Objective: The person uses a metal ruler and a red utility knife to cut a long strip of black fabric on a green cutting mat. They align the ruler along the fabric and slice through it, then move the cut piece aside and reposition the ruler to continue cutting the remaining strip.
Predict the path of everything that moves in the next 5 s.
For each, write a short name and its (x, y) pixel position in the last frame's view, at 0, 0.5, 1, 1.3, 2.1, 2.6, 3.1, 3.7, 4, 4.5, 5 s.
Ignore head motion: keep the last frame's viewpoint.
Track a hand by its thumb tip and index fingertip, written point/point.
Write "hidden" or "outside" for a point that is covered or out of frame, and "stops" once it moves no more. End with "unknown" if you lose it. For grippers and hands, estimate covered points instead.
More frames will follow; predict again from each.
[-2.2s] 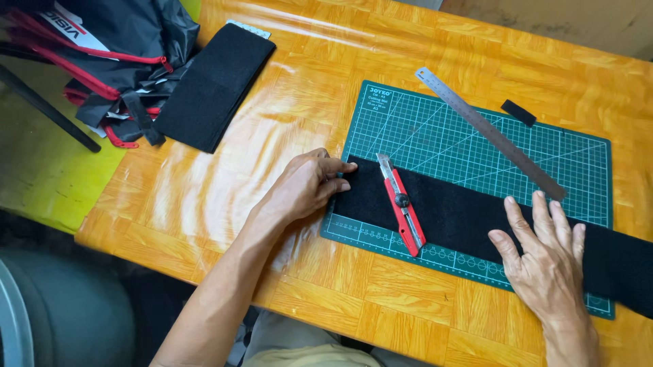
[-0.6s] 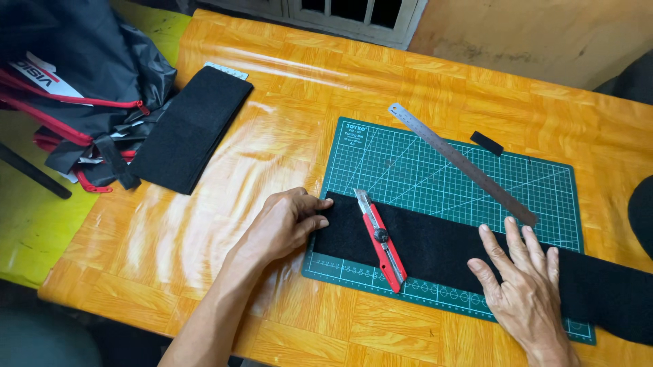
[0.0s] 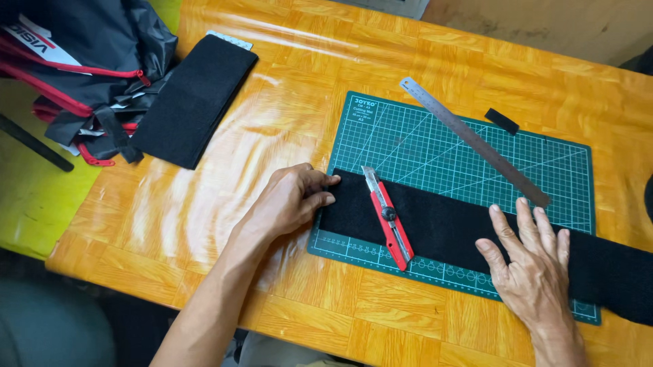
long black fabric strip: (459, 232) (480, 239) (484, 235) (486, 238) (473, 234) (466, 231) (467, 230) (474, 237) (479, 235) (477, 236) (474, 232)
left hand: (332, 199)/(338, 181) (330, 201)/(335, 184) (329, 197)/(335, 180) (331, 198)/(338, 178) (330, 198)/(338, 183) (331, 198)/(339, 182) (331, 198)/(340, 182) (330, 201)/(338, 182) (338, 204)/(337, 179) (329, 213)/(334, 184) (327, 215)/(332, 183)
right hand: (480, 248)/(491, 209) (490, 244)/(511, 218) (474, 243)/(533, 234) (469, 247)/(519, 225) (461, 247)/(515, 221) (462, 247)/(514, 221) (462, 248)/(514, 220) (491, 248)/(520, 219) (488, 251)/(525, 217) (483, 256)/(522, 219) (485, 250)/(528, 216)

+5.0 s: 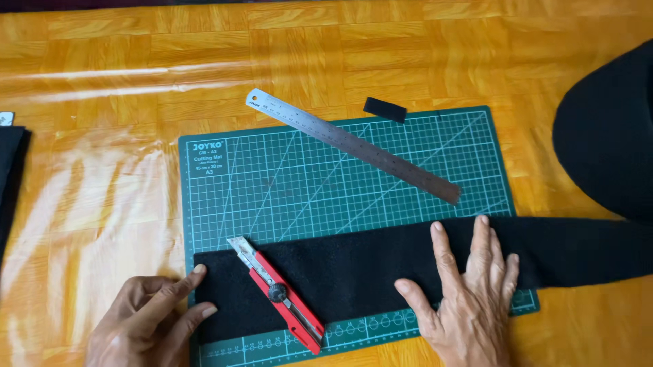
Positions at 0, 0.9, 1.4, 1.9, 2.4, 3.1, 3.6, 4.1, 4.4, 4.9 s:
long black fabric strip: (383, 268) (409, 271) (398, 278) (399, 279) (386, 275) (390, 264) (392, 265) (393, 267) (396, 264) (370, 273)
right hand: (401, 284)/(436, 224) (457, 291)/(523, 252) (453, 298)/(517, 259) (464, 298)/(530, 263) (340, 316)/(361, 250) (343, 312)/(373, 237) (344, 312)/(372, 238) (356, 303)/(379, 230) (360, 300)/(386, 229) (368, 303)/(388, 232)

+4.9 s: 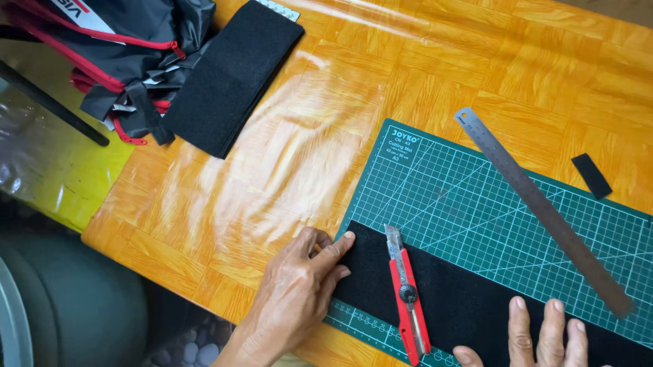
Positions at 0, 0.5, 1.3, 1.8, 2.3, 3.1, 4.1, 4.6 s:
long black fabric strip: (500, 326) (500, 325) (507, 327) (506, 330) (499, 328) (516, 330) (518, 320) (510, 331)
left hand: (345, 268)/(352, 236) (344, 266)/(352, 236) (367, 270)/(353, 231) (359, 270)/(344, 232) (350, 271)/(336, 232) (359, 267)/(348, 233) (366, 276)/(349, 233) (360, 258)/(354, 233)
right hand: (460, 348)/(519, 298) (463, 346)/(519, 300) (458, 341)/(527, 302) (464, 347)/(539, 311) (462, 346)/(538, 307) (471, 342)/(549, 310) (449, 327)/(477, 278) (455, 331)/(495, 287)

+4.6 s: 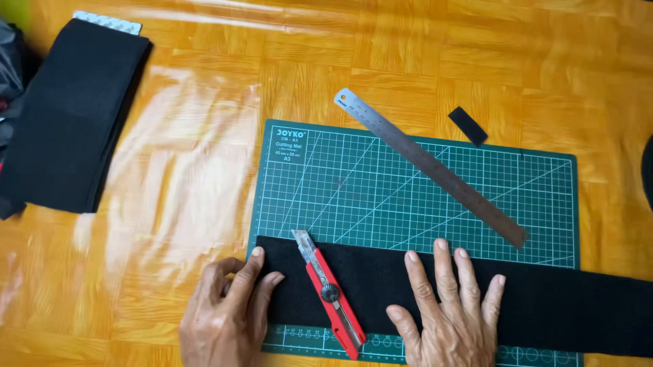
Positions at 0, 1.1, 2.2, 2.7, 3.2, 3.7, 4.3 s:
long black fabric strip: (428, 294) (434, 293) (419, 325) (415, 318) (416, 313) (419, 304) (435, 294)
left hand: (276, 271)/(260, 248) (299, 284)/(295, 248) (264, 303)/(275, 262) (256, 304)/(266, 265) (255, 301)/(263, 263) (258, 294)/(266, 259) (265, 291)/(268, 253)
right hand: (387, 308)/(412, 255) (411, 312)/(446, 260) (418, 306)/(456, 257) (422, 297)/(458, 249) (419, 301)/(455, 252) (414, 308)/(452, 257) (414, 310)/(456, 258)

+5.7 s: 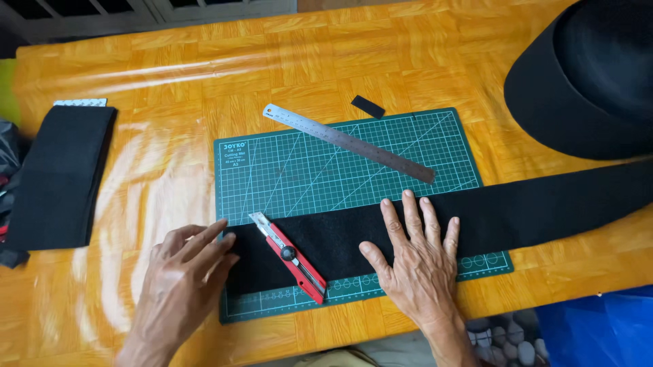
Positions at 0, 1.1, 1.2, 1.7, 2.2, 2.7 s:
long black fabric strip: (375, 236) (399, 249) stops
small black fabric scrap: (367, 106) (367, 106) (367, 106) (371, 106) (371, 99) (420, 143)
left hand: (237, 256)/(233, 236) (374, 255)/(380, 225) (377, 256)/(380, 223) (376, 255)/(376, 228) (379, 256)/(372, 237) (380, 255)/(372, 236)
right hand: (363, 248)/(384, 201) (391, 218)/(403, 183) (401, 195)/(409, 169) (381, 136)/(384, 124) (381, 100)/(389, 112) (436, 150)/(429, 146)

